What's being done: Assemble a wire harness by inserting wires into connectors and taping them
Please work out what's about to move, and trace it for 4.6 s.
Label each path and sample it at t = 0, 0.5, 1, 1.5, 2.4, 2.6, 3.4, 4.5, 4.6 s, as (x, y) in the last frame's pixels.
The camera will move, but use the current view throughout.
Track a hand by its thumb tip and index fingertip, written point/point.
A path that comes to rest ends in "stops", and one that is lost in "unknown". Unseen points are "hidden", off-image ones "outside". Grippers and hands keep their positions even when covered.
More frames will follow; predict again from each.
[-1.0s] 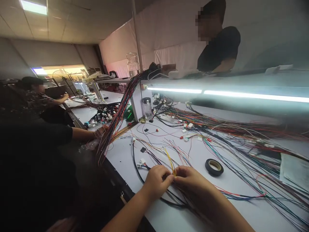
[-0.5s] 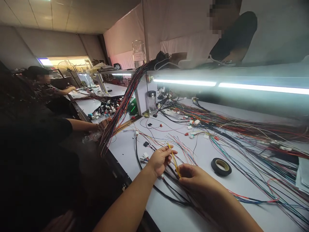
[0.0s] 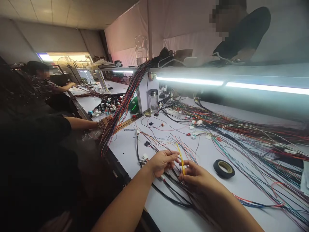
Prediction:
left hand: (178, 154)/(180, 156) (168, 144)/(172, 147) (170, 146)/(159, 137) (160, 139)/(163, 136) (173, 129)/(175, 125) (162, 130)/(163, 127) (157, 134)/(159, 133) (159, 143)/(160, 137) (169, 164)/(170, 151)
right hand: (182, 176)/(180, 167) (179, 177)/(178, 178) (185, 180)/(185, 185) (185, 180)/(186, 184) (186, 184)/(186, 186) (186, 184)/(185, 185) (190, 187)/(188, 185) (185, 180)/(185, 183) (183, 179)/(185, 183)

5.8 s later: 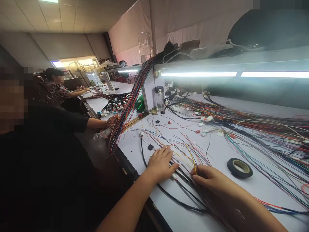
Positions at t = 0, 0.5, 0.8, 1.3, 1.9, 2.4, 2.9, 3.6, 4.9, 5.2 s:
wire harness with black sleeves and yellow leads: (195, 175) (195, 174) (194, 176) (203, 192) (208, 201) (206, 198) (205, 199) (213, 200) (200, 186) (196, 182)
left hand: (178, 166)/(175, 152) (178, 163)/(173, 151) (178, 162)/(179, 158) (192, 207)/(192, 183) (193, 200)/(198, 197) (192, 198)/(190, 180) (191, 197)/(191, 186) (196, 194)/(202, 192) (228, 212)/(225, 184) (230, 212)/(231, 181)
right hand: (194, 178)/(194, 181) (194, 176)/(189, 171) (193, 178)/(190, 169) (222, 202)/(213, 193) outside outside outside outside/(276, 226) (225, 164)/(222, 166) (197, 142)/(197, 144)

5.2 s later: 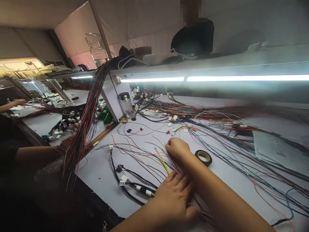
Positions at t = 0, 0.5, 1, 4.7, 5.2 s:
wire harness with black sleeves and yellow leads: (174, 190) (180, 194) (181, 192) (179, 197) (179, 197)
left hand: (204, 213)/(200, 178) (171, 145)/(169, 140) (170, 147)/(171, 150) (213, 223)/(214, 201) (148, 215)/(150, 188)

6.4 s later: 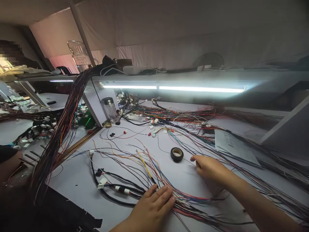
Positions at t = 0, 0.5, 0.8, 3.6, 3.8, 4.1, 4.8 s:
left hand: (170, 228)/(177, 200) (166, 210)/(178, 197) (168, 173)/(169, 158) (135, 122)/(133, 128) (140, 129)/(138, 130) (153, 131)/(153, 127) (163, 133)/(162, 124)
right hand: (200, 169)/(191, 163) (231, 146)/(232, 151) (228, 170)/(225, 169) (221, 162)/(215, 159) (222, 166)/(221, 167) (187, 133)/(181, 131) (166, 126)/(165, 126)

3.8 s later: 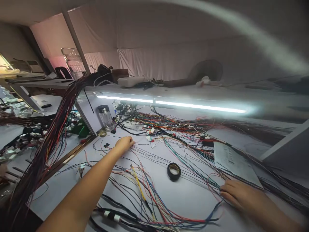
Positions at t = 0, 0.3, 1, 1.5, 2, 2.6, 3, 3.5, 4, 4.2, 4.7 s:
wire harness with black sleeves and yellow leads: (152, 216) (152, 216) (152, 216) (152, 216) (152, 216) (152, 216) (152, 216) (146, 221) stops
multicolored wire bundle with red connector: (164, 139) (164, 139) (162, 141) (166, 137) (170, 138) (159, 155) stops
left hand: (136, 141)/(133, 142) (149, 143)/(150, 138) (159, 146)/(159, 136) (161, 134)/(160, 136) (155, 124)/(161, 123) (146, 144)/(148, 137) (131, 192)/(136, 174) outside outside outside (99, 216)/(104, 201)
right hand: (223, 189)/(221, 190) (185, 149)/(179, 146) (163, 140)/(162, 139) (168, 141)/(169, 139) (188, 159)/(178, 153) (193, 172)/(188, 161) (188, 183)/(185, 167) outside outside outside outside

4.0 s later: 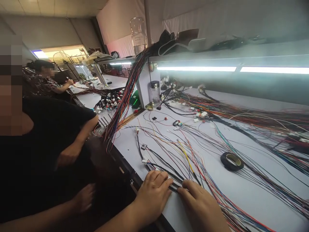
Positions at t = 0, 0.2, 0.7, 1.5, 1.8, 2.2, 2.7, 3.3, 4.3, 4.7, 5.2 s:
left hand: (170, 191)/(175, 181) (171, 190)/(174, 182) (156, 162)/(158, 154) (161, 177)/(162, 168) (162, 170)/(163, 167) (161, 175)/(164, 168) (161, 169)/(164, 171) (170, 183)/(168, 177) (171, 173)/(168, 174) (151, 134)/(152, 132) (184, 199)/(181, 184)
right hand: (187, 195)/(179, 193) (187, 194)/(179, 193) (188, 193)/(179, 192) (197, 183)/(192, 174) (206, 179)/(202, 171) (199, 185)/(193, 180) (195, 187)/(189, 182) (199, 186)/(191, 177) (201, 195)/(191, 187) (203, 196)/(190, 189) (195, 186)/(188, 184)

